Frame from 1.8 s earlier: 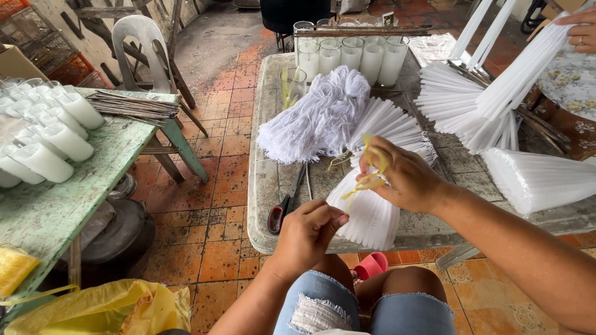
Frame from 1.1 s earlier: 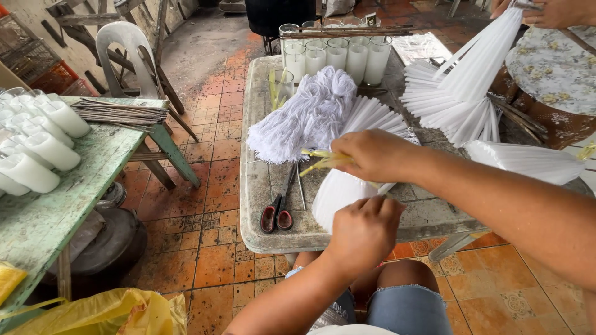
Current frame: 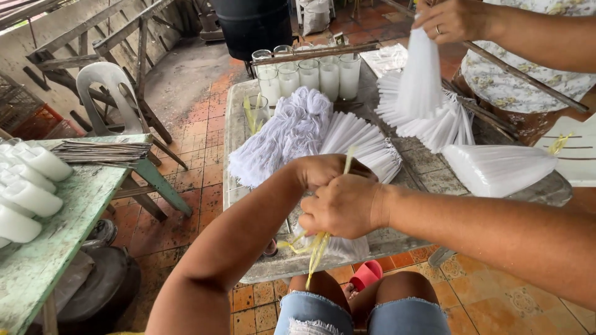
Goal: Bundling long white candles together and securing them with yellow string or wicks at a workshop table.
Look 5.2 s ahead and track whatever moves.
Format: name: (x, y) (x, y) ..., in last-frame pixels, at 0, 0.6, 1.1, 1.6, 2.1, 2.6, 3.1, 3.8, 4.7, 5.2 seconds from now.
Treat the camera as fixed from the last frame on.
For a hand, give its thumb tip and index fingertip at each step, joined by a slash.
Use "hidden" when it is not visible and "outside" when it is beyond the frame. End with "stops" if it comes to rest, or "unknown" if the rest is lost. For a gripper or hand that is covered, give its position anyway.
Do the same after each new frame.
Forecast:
yellow plastic string: (317, 244) (320, 202) (321, 189) (324, 182) (325, 187) (326, 189) (336, 181) (337, 194) (334, 197) (332, 195)
left hand: (360, 190)/(374, 183) (315, 217)/(314, 231) (307, 210)/(322, 222) (346, 218)/(341, 218) (345, 218)/(341, 216) (309, 216)/(326, 218) (327, 227)/(334, 219) (331, 215)/(333, 206) (311, 222)/(329, 204) (316, 222)/(321, 216)
right hand: (308, 232)/(316, 218) (316, 197)/(326, 185) (313, 190)/(327, 183) (315, 191)/(328, 180) (312, 193)/(328, 185) (313, 190)/(327, 186) (314, 193)/(326, 190) (328, 203)/(327, 194) (335, 238)/(343, 236) (344, 218)/(333, 219)

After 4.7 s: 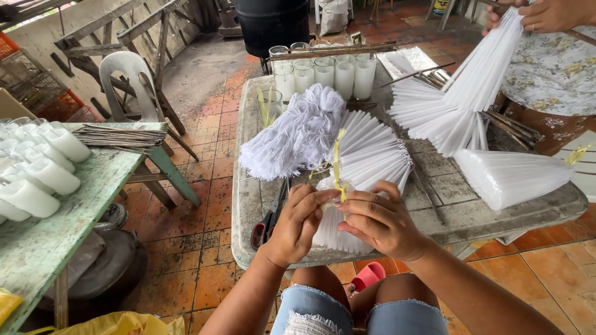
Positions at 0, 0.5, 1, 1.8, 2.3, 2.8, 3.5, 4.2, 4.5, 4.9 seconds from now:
yellow plastic string: (340, 184) (338, 183) (338, 178) (337, 180) (337, 187) (338, 190) (338, 179) (341, 172) (340, 174) (338, 176)
left hand: (317, 206)/(335, 191) (322, 209)/(326, 202) (334, 211)/(341, 203) (327, 205)/(328, 207) (327, 202)/(327, 198) (314, 181)/(309, 182) (315, 178)/(309, 183) (339, 199)/(333, 183) (341, 197)/(343, 199) (337, 190)/(332, 186)
right hand: (339, 224)/(347, 223) (348, 206)/(338, 206) (340, 201)/(348, 197) (339, 199)/(347, 204) (344, 209)/(344, 206) (369, 202)/(374, 205) (346, 202)/(343, 203) (346, 187)/(346, 183) (346, 187)/(377, 162) (341, 189)/(375, 172)

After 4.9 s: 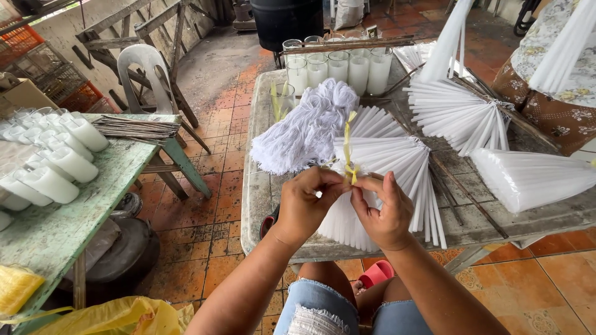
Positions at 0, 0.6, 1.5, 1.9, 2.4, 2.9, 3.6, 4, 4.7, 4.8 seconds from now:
wrapped bundle of long white candles: (346, 218) (346, 218) (346, 218) (346, 218) (346, 218) (337, 195) stops
red and black scissors: (272, 218) (272, 218) (272, 218) (272, 218) (272, 218) (272, 218) (284, 209) (263, 225) (308, 225) (315, 218)
left hand: (350, 185)/(345, 181) (346, 185)/(344, 186) (331, 171)/(329, 173) (345, 200)/(352, 199) (344, 216)/(330, 190) (351, 219)/(312, 173) (280, 226)/(276, 219) (263, 235)/(259, 215) (305, 262)/(314, 243) (313, 252)/(320, 230)
right hand: (353, 184)/(390, 167) (357, 184)/(366, 176) (364, 197)/(363, 195) (352, 205)/(355, 203) (354, 193)/(338, 183) (356, 178)/(351, 173) (363, 182)/(360, 174) (369, 181)/(366, 165) (369, 187)/(365, 186) (369, 186)/(367, 189)

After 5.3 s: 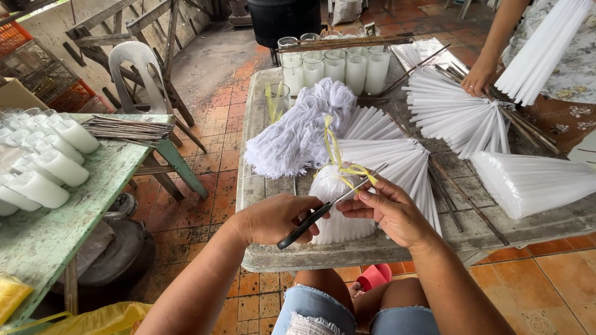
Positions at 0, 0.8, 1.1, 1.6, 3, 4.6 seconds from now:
wrapped bundle of long white candles: (339, 203) (339, 203) (339, 203) (339, 203) (332, 209) (443, 285)
yellow plastic string: (343, 168) (346, 167) (344, 166) (344, 165) (341, 182) (493, 201)
red and black scissors: (328, 207) (328, 205) (330, 205) (259, 206) (273, 216) (273, 216)
left hand: (313, 239)/(328, 217) (312, 236)/(322, 218) (314, 236)/(321, 223) (257, 232)/(256, 219) (274, 78)/(274, 85) (393, 294)/(387, 237)
right hand: (362, 193)/(359, 194) (363, 194)/(360, 196) (363, 196)/(357, 195) (360, 198)/(359, 201) (342, 234)/(362, 185) (469, 333)/(462, 302)

